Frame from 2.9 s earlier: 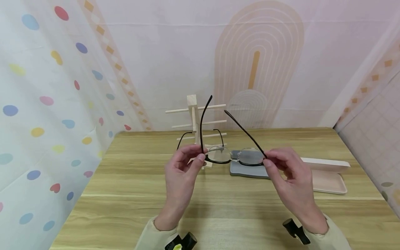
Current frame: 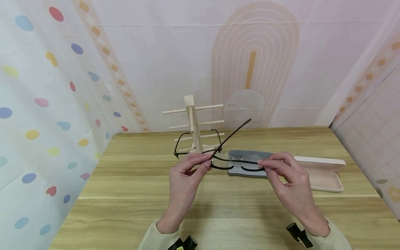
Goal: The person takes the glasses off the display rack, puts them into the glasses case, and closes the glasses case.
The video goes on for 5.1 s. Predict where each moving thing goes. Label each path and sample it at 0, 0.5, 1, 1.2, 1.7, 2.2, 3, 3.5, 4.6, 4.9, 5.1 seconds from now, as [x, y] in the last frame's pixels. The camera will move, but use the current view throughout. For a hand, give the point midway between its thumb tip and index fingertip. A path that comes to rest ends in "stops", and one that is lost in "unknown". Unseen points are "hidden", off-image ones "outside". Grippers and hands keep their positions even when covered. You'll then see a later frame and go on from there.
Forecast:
black browline glasses with metal bridge: [238, 165] [236, 164] [238, 165] [238, 165] [241, 166] [246, 167] [254, 170] [257, 171] [255, 167] stops
left hand: [201, 160] [201, 160] [203, 163] [205, 162] [206, 163] [210, 165] [220, 167] [223, 169] [224, 164] stops
right hand: [254, 165] [252, 164] [254, 165] [254, 164] [256, 165] [262, 166] [270, 167] [272, 167] [269, 165] stops

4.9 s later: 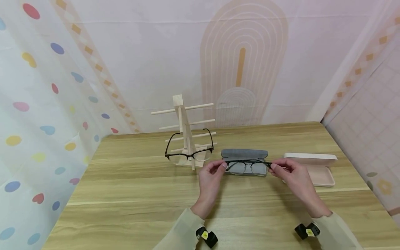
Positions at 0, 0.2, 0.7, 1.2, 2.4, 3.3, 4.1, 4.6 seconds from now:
left hand: [216, 162] [216, 162] [216, 161] [214, 161] [215, 165] [215, 164] [212, 159] [215, 151]
right hand: [262, 163] [260, 163] [258, 162] [254, 160] [253, 162] [252, 163] [257, 161] [253, 152]

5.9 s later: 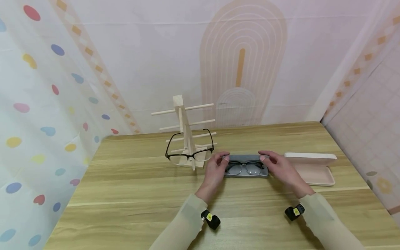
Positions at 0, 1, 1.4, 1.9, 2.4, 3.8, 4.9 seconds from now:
left hand: [220, 155] [221, 163] [221, 166] [221, 168] [220, 164] [196, 171] [160, 160]
right hand: [250, 153] [249, 161] [249, 163] [249, 167] [252, 163] [242, 168] [220, 159]

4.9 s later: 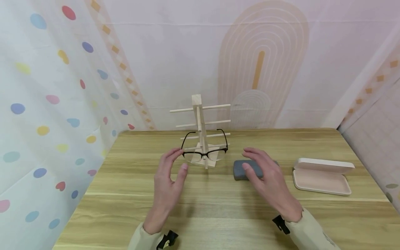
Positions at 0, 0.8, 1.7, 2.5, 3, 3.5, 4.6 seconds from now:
black half-rim glasses: [204, 155] [204, 155] [204, 155] [204, 154] [204, 155] [204, 156] [205, 164]
left hand: [176, 156] [169, 145] [167, 143] [171, 146] [171, 147] [171, 148] [170, 155]
right hand: [234, 159] [224, 148] [221, 142] [217, 141] [215, 141] [216, 141] [219, 149]

